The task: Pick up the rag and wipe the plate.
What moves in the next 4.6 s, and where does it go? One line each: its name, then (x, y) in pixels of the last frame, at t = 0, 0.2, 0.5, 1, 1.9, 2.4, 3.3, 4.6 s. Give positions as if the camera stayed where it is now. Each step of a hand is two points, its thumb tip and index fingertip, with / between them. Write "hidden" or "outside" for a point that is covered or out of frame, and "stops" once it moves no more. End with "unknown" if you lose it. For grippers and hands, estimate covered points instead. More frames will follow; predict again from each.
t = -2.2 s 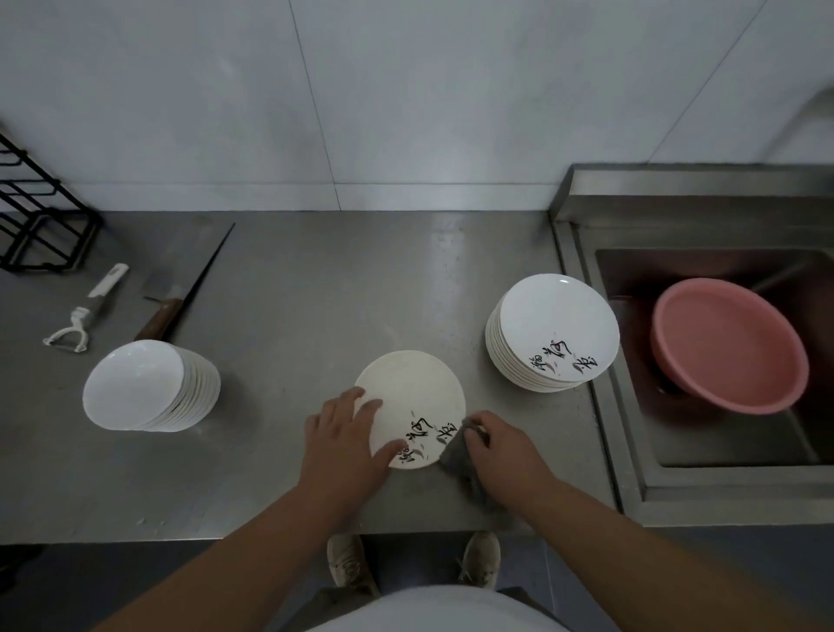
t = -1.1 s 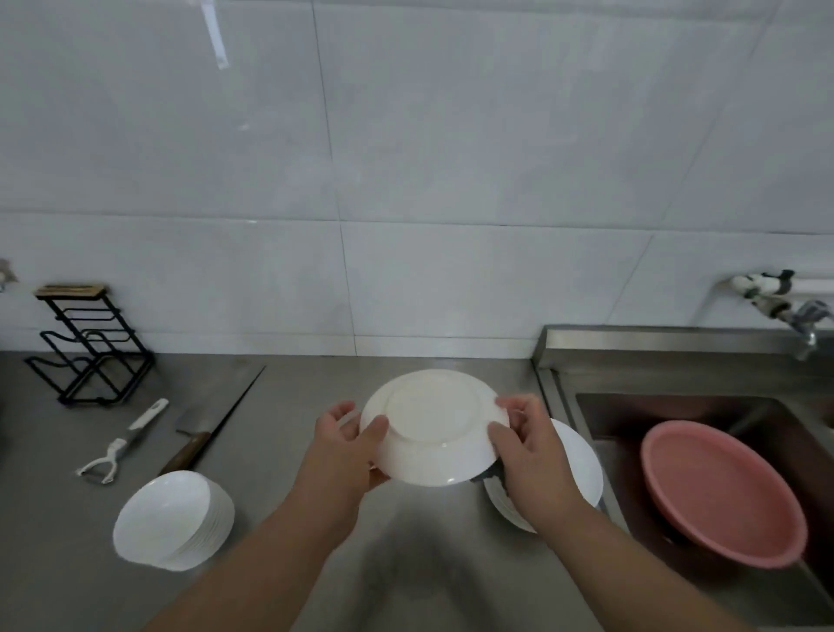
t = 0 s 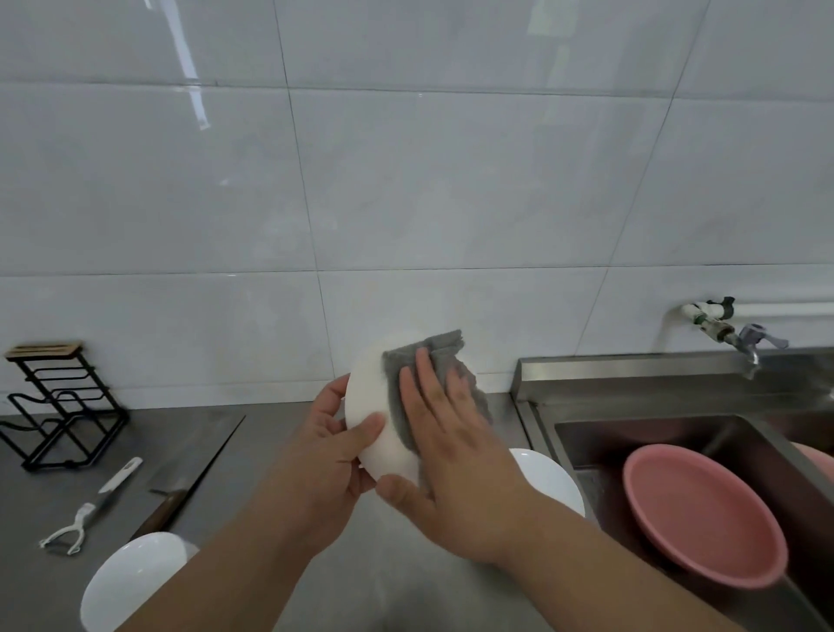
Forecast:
white plate with black calligraphy: (388, 414) (394, 407) (393, 410) (435, 460) (437, 419) (422, 400) (420, 408) (437, 384)
gray rag: (427, 371) (426, 394) (432, 377) (440, 374) (484, 364) (484, 366) (477, 362) (490, 386)
left hand: (382, 418)/(380, 376) (367, 416)/(365, 374) (383, 417)/(380, 375) (404, 436)/(411, 395) (398, 444)/(388, 395) (390, 420)/(374, 378) (383, 421)/(379, 383) (405, 409)/(396, 377)
right hand: (374, 475)/(406, 370) (392, 506)/(413, 401) (387, 478)/(408, 382) (434, 416)/(427, 342) (493, 399)/(499, 350) (477, 401)/(506, 350) (476, 397)/(494, 351) (472, 421)/(502, 371)

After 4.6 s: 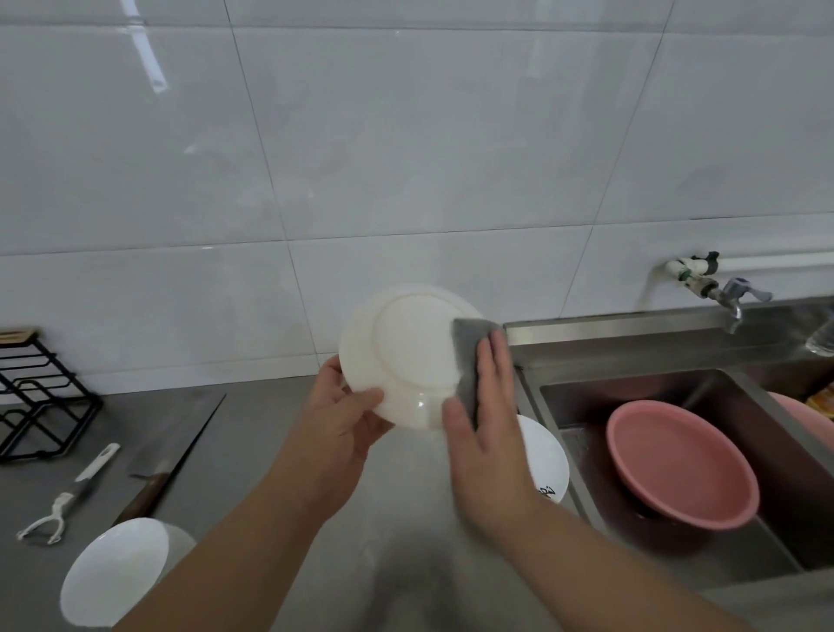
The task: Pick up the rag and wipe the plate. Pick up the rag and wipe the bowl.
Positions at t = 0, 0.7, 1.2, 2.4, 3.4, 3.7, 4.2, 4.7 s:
white plate with black calligraphy: (414, 356) (404, 363) (398, 428) (499, 559) (517, 461) stops
gray rag: (469, 354) (467, 354) (451, 370) (587, 585) (578, 467) (577, 466) (536, 454) (297, 501)
left hand: (380, 383)/(371, 350) (376, 376)/(365, 342) (357, 438)/(359, 400) (435, 544)/(456, 532) (474, 459)/(459, 451) (473, 459)/(461, 447) (428, 473)/(415, 458) (150, 538)/(147, 520)
right hand: (450, 393)/(482, 338) (422, 406)/(470, 346) (453, 388)/(453, 366) (566, 587)/(581, 592) (564, 468)/(586, 479) (562, 466)/(579, 473) (521, 455)/(532, 451) (273, 509)/(301, 500)

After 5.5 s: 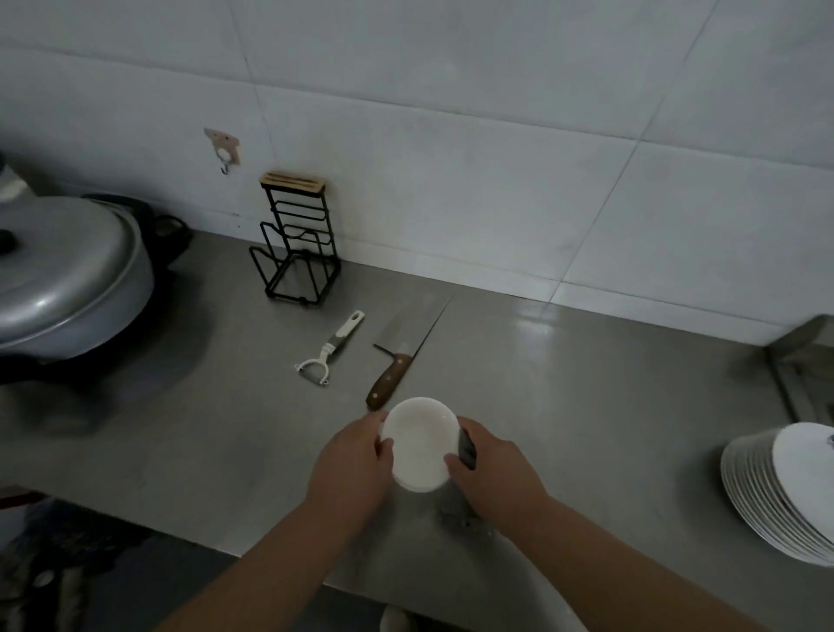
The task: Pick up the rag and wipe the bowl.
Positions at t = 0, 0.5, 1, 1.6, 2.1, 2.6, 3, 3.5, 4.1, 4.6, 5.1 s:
gray rag: (467, 452) (572, 512) (618, 577) (606, 539) (599, 537) (592, 542) (602, 556) (620, 560) (627, 558) (623, 581) outside
small white bowl: (421, 443) (518, 498) (569, 553) (558, 550) (547, 543) (556, 559) (557, 547) (555, 550) (570, 546) (589, 551) (641, 541)
left hand: (391, 434)/(391, 414) (495, 489)/(489, 458) (555, 560)/(548, 510) (552, 561)/(543, 527) (545, 550)/(544, 516) (543, 545)/(546, 523) (549, 558)/(546, 548) (554, 579)/(536, 563) (566, 558)/(550, 555) (566, 565)/(563, 560) (607, 536)/(605, 535)
right hand: (446, 451)/(453, 418) (549, 507)/(556, 475) (602, 571)/(612, 539) (593, 609)/(595, 540) (571, 631)/(554, 540) outside/(576, 559) outside/(571, 560) outside/(582, 554) outside/(587, 557) (612, 604)/(601, 611) (715, 540)/(691, 582)

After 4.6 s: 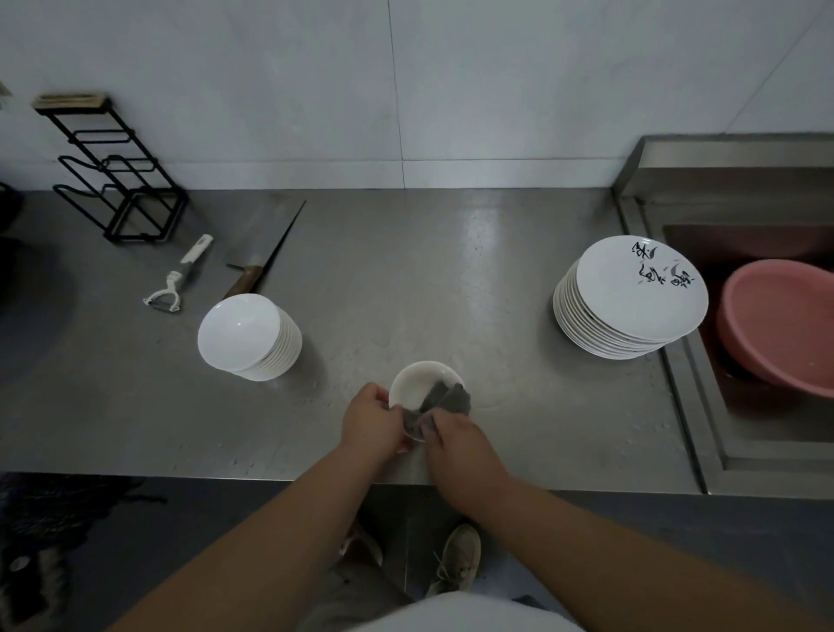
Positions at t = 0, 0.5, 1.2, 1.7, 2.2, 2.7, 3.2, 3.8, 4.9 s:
gray rag: (439, 405) (463, 416) (509, 362) (422, 273) (394, 201) (349, 219) (342, 221) (346, 223) (497, 397)
small white bowl: (425, 394) (424, 360) (403, 296) (388, 273) (354, 236) (312, 206) (307, 226) (303, 235) (435, 295)
left hand: (399, 408)/(394, 404) (389, 362)/(381, 359) (365, 295)/(382, 276) (363, 267)/(384, 239) (338, 243)/(368, 209) (282, 212)/(325, 181) (282, 237)/(319, 204) (273, 230)/(332, 218) (400, 275)/(429, 268)
right hand: (427, 425)/(423, 434) (473, 338)/(458, 379) (508, 285)/(503, 312) (441, 273)/(432, 225) (419, 167)/(381, 149) (355, 160)/(349, 153) (350, 176)/(356, 156) (363, 174)/(349, 170) (482, 340)/(496, 312)

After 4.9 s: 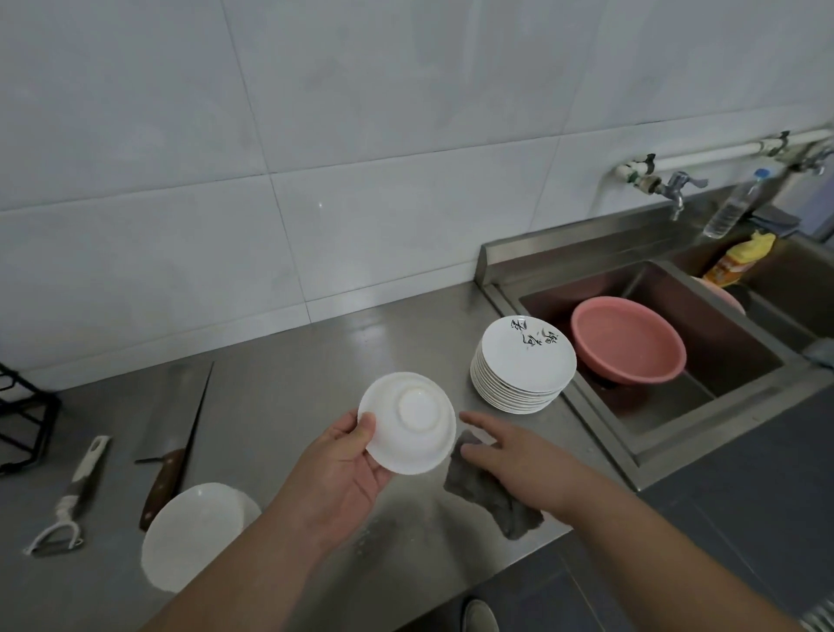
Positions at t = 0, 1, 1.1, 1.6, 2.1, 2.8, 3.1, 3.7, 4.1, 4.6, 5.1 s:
gray rag: (485, 487) (483, 464) (480, 460) (473, 434) (319, 508) (250, 536) (330, 525) (409, 529) (377, 512) (361, 521) (371, 523)
small white bowl: (407, 422) (449, 427) (445, 425) stops
small white bowl: (193, 536) (193, 536) (193, 536) (193, 536) (193, 536) (196, 525) (277, 518) (361, 538) (350, 538) (347, 532) (355, 538)
left hand: (374, 417)/(393, 402) (432, 450)/(425, 421) (431, 448)/(420, 419) (403, 466)/(391, 458) (199, 562)/(183, 553) (169, 560)/(134, 532) (243, 547)/(218, 513) (336, 558)/(325, 529) (333, 552)/(330, 528) (327, 540)/(334, 527) (325, 533)/(334, 522)
right hand: (458, 446)/(452, 416) (474, 434)/(471, 425) (471, 433)/(466, 420) (456, 437)/(459, 420) (285, 498)/(292, 467) (224, 536)/(231, 487) (314, 515)/(313, 490) (396, 530)/(406, 511) (358, 579)/(363, 530) (329, 592)/(334, 546) (347, 597)/(358, 549)

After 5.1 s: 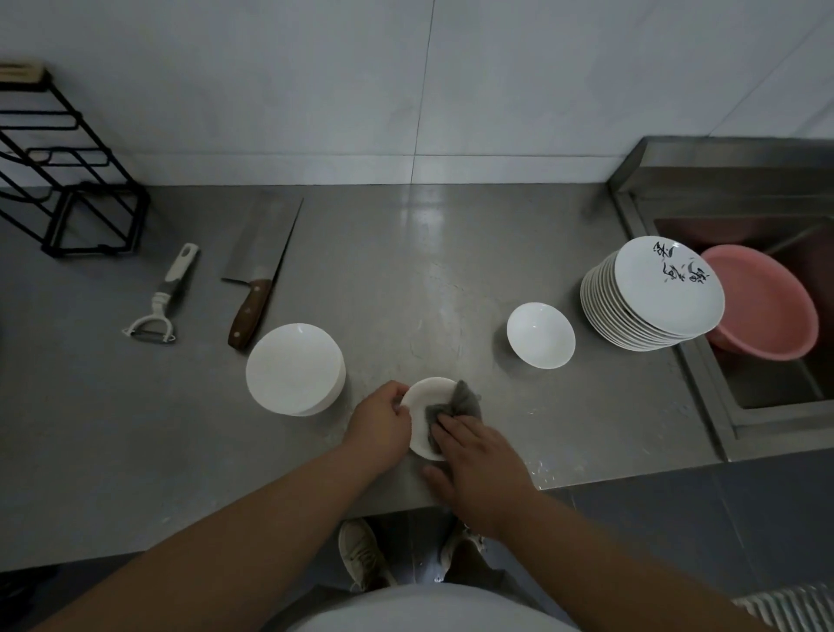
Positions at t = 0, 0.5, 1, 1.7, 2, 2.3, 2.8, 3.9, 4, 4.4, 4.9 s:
gray rag: (453, 408) (448, 401) (449, 400) (463, 401) (458, 399) (468, 406) (477, 401) (509, 292) (492, 301) (489, 294) (542, 305)
small white bowl: (429, 414) (426, 407) (426, 407) (435, 407) (431, 398) (443, 389) (450, 349) (431, 302) (439, 307) (438, 323) (481, 341)
left hand: (403, 402)/(413, 395) (406, 385)/(407, 389) (411, 388)/(410, 391) (407, 417)/(407, 413) (413, 395)/(412, 397) (409, 396)/(409, 393) (425, 350)/(412, 343) (405, 315)/(415, 264) (417, 320)/(431, 267) (418, 331)/(442, 275) (461, 339)/(500, 278)
right hand: (423, 466)/(432, 426) (425, 452)/(430, 413) (427, 450)/(430, 417) (424, 447)/(440, 416) (429, 436)/(433, 416) (446, 417)/(446, 441) (494, 344)/(489, 374) (557, 290)/(538, 247) (527, 304)/(508, 243) (520, 283)/(477, 233) (540, 316)/(516, 220)

